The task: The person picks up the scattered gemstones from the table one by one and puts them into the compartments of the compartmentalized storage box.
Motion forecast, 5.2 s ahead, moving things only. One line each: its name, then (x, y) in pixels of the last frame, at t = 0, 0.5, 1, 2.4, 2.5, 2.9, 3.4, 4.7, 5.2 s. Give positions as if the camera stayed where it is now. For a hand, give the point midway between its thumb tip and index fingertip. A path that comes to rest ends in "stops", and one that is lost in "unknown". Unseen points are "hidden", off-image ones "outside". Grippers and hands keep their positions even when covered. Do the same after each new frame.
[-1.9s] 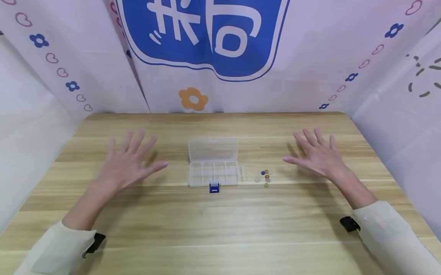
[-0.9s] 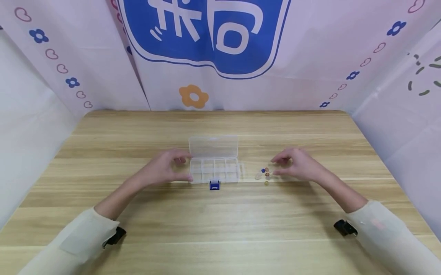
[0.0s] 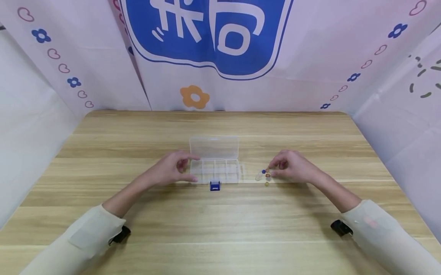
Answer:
clear whitish gemstone: (271, 172) (269, 171) (269, 165) (236, 160) (233, 160) (225, 161) (216, 162) (199, 163) (199, 166)
right hand: (264, 172) (264, 172) (265, 165) (229, 160) (227, 161) (219, 161) (210, 163) (194, 166) (195, 163)

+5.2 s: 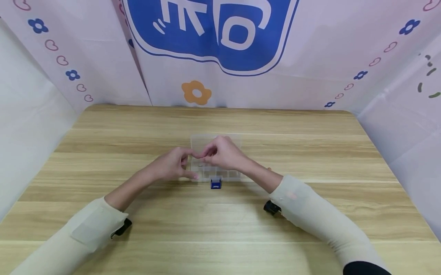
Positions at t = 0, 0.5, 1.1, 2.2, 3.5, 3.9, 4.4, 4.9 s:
amber orange gemstone: hidden hidden hidden (269, 169) (266, 161) (265, 160) (260, 157) (257, 158)
right hand: (196, 160) (213, 158) (241, 157) (263, 170) (263, 164) (260, 162) (255, 159) (252, 159)

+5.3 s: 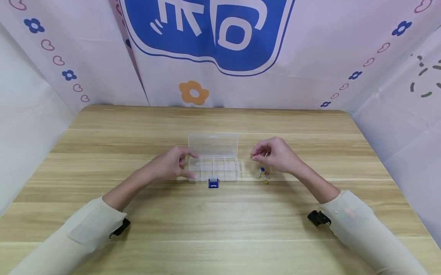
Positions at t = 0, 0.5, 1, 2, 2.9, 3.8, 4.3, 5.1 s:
amber orange gemstone: (252, 157) (244, 157) (239, 157) (219, 160) (206, 164) (194, 168) (198, 173) (198, 173)
right hand: (246, 159) (239, 160) (234, 159) (213, 162) (200, 165) (189, 169) (189, 169) (199, 164)

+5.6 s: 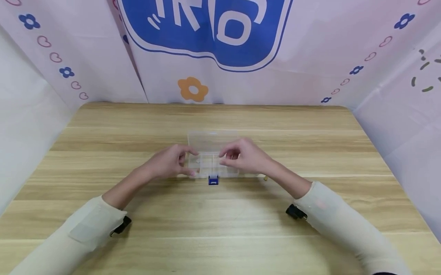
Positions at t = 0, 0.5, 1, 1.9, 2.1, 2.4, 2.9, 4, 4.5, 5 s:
dark blue gemstone: (263, 166) (263, 166) (263, 166) (263, 166) (263, 165) (263, 166) (262, 161) (257, 157) (256, 155) (252, 154)
right hand: (215, 162) (235, 157) (250, 158) (257, 166) (257, 166) (257, 167) (257, 163) (252, 159) (250, 158) (247, 158)

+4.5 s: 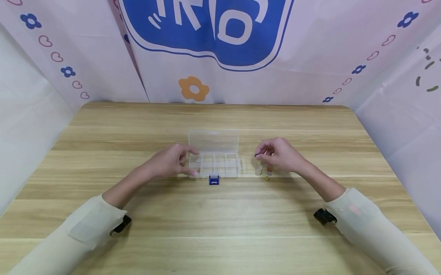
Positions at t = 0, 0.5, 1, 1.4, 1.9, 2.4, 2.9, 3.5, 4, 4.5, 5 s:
dark blue gemstone: (256, 155) (253, 154) (247, 153) (240, 152) (227, 151) (219, 153) (213, 155) (212, 156) (210, 156) (207, 157) (205, 160)
right hand: (251, 158) (248, 158) (242, 156) (235, 155) (222, 154) (213, 156) (208, 157) (206, 157) (205, 157) stops

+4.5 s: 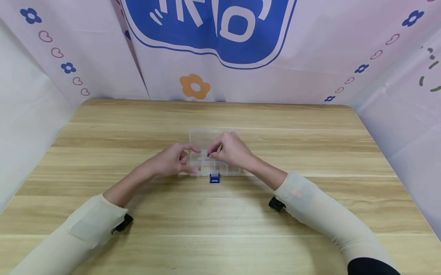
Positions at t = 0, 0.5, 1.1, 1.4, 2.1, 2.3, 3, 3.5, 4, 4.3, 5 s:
reddish orange gemstone: (270, 169) (270, 169) (270, 169) (270, 169) (270, 169) (270, 169) (269, 166) (269, 166) (268, 162) (264, 158) (260, 156)
right hand: (203, 156) (203, 155) (224, 155) (233, 155) (254, 162) (259, 164) (263, 168) (264, 167) (263, 163) (259, 160) (255, 157)

